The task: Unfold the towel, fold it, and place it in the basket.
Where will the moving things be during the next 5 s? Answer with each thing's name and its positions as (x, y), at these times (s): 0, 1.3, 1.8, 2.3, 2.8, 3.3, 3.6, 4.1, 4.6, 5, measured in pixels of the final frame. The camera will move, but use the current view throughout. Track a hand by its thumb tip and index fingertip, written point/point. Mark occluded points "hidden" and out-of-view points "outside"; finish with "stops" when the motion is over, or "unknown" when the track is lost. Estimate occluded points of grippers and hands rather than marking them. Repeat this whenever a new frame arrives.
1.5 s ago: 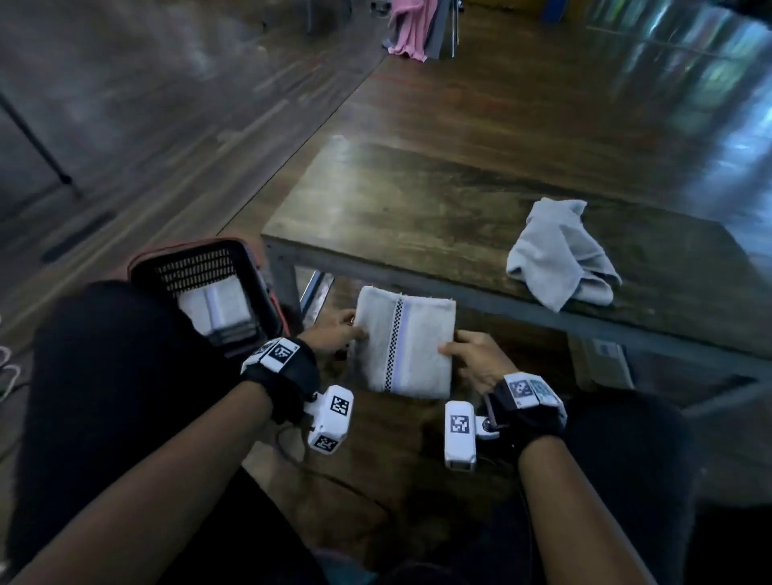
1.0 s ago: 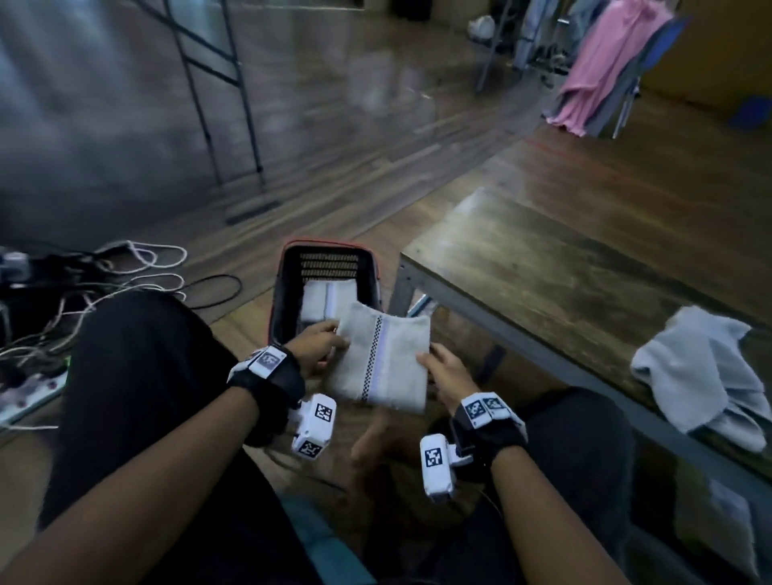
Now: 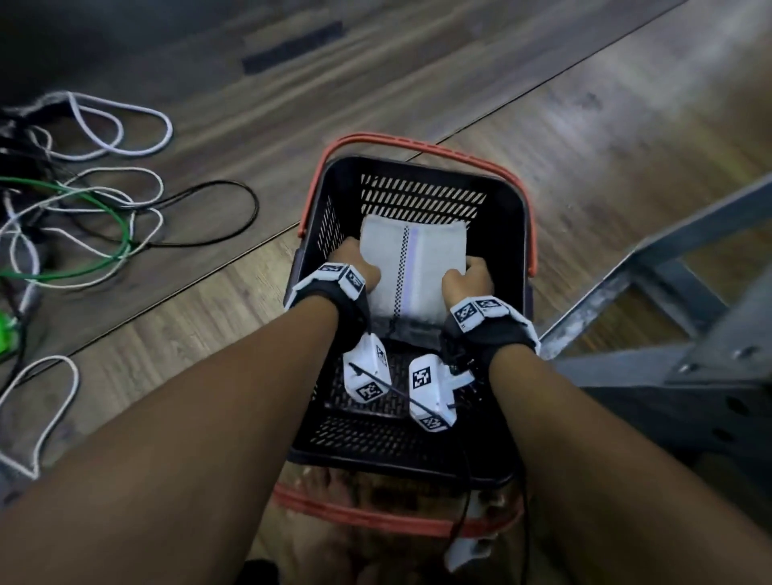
white towel with checkered stripe: (413, 269) (429, 310) stops
left hand: (369, 270)/(364, 254) (407, 335)/(377, 318) unknown
right hand: (457, 274)/(458, 260) (447, 403)/(434, 371) unknown

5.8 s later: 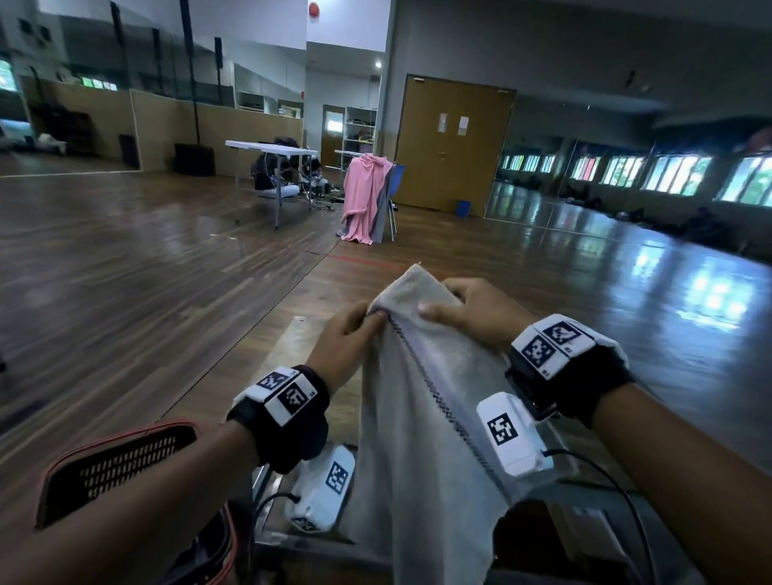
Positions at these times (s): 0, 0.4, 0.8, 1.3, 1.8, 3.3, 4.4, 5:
white towel with checkered stripe: (432, 428) (424, 433) (414, 420) (454, 431) (449, 495) (397, 422) (384, 425) (392, 445)
left hand: (383, 313)/(387, 324) (390, 327)/(388, 320) (413, 310)/(410, 298) (398, 244)/(388, 250) (322, 366)/(322, 367) (309, 388)/(315, 384) (310, 429)/(312, 424) (326, 392)/(325, 388)
right hand: (417, 307)/(422, 312) (450, 334)/(458, 344) (446, 320)/(444, 320) (517, 356)/(523, 357) (586, 422)/(577, 424) (486, 402)/(483, 403) (458, 451)/(452, 434) (466, 405)/(465, 404)

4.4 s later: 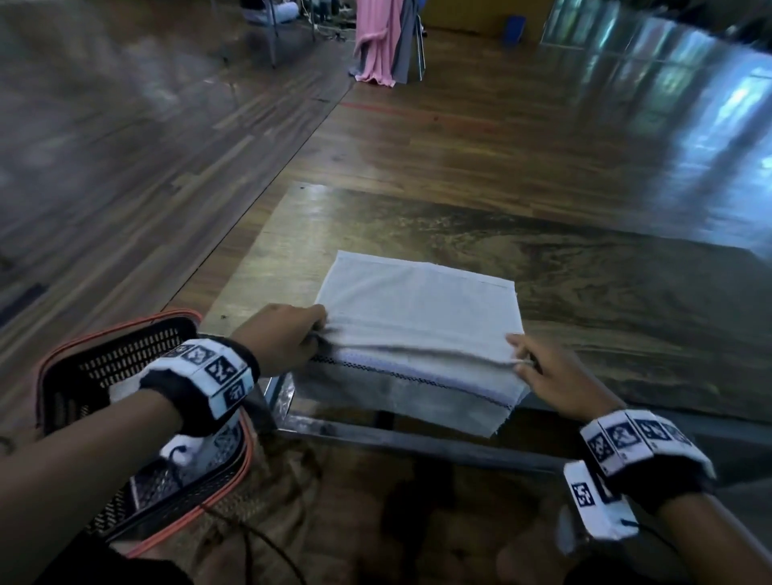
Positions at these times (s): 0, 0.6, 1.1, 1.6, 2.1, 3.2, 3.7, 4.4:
white towel with checkered stripe: (416, 338) (424, 365) (422, 366) (449, 398) (437, 534) (447, 335) (444, 354) (442, 343)
left hand: (314, 341)/(318, 334) (335, 289)/(334, 284) (341, 303)/(341, 297) (340, 361)/(334, 355) (310, 427)/(319, 420) (346, 302)/(347, 295) (342, 338)/(345, 332) (355, 287)/(357, 285)
right hand: (515, 367)/(506, 343) (531, 307)/(531, 306) (521, 332)/(521, 327) (583, 391)/(572, 379) (606, 487)/(596, 479) (561, 342)/(552, 331) (555, 356)/(552, 355) (536, 310)/(530, 310)

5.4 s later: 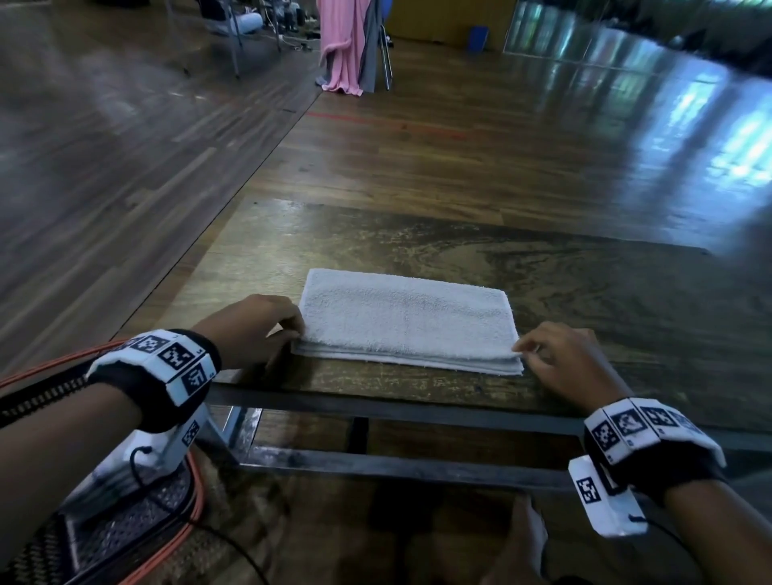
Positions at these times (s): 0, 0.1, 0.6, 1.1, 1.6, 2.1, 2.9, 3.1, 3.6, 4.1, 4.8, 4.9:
white towel with checkered stripe: (408, 321) (407, 321) (403, 328) (400, 343) (400, 343) (420, 346) (344, 327) (339, 331) (343, 343) (368, 375) (385, 383) (385, 381)
left hand: (294, 335)/(301, 335) (292, 331)/(298, 329) (337, 357)/(332, 352) (386, 344)/(382, 307) (298, 357)/(274, 339) (301, 371)/(267, 381) (300, 331)/(297, 311) (332, 384)/(337, 362) (323, 320)/(334, 304) (345, 340)/(317, 364) (344, 325)/(342, 325) (340, 317)/(340, 319)
right hand: (525, 353)/(512, 351) (529, 348)/(518, 347) (474, 366)/(472, 365) (402, 348)/(395, 315) (461, 334)/(486, 308) (320, 295)/(318, 279) (377, 245)/(363, 262) (398, 296)/(392, 305) (379, 331)/(370, 333) (414, 348)/(409, 348) (423, 325)/(424, 327) (422, 323)/(423, 323)

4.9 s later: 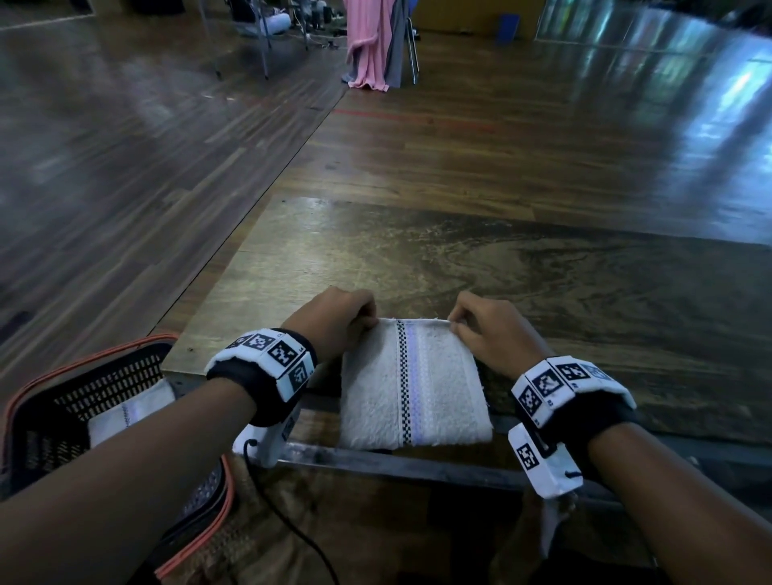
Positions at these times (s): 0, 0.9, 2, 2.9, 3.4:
white towel with checkered stripe: (414, 384) (417, 378) (349, 546) (127, 442) (127, 422)
left hand: (368, 317)/(368, 319) (386, 354)/(382, 313) (283, 570)/(292, 520) (70, 462)/(83, 456) (93, 428)/(72, 412)
right hand: (453, 324)/(454, 325) (449, 352)/(465, 318) (417, 547)/(406, 507) (165, 414)/(164, 417) (146, 393)/(151, 367)

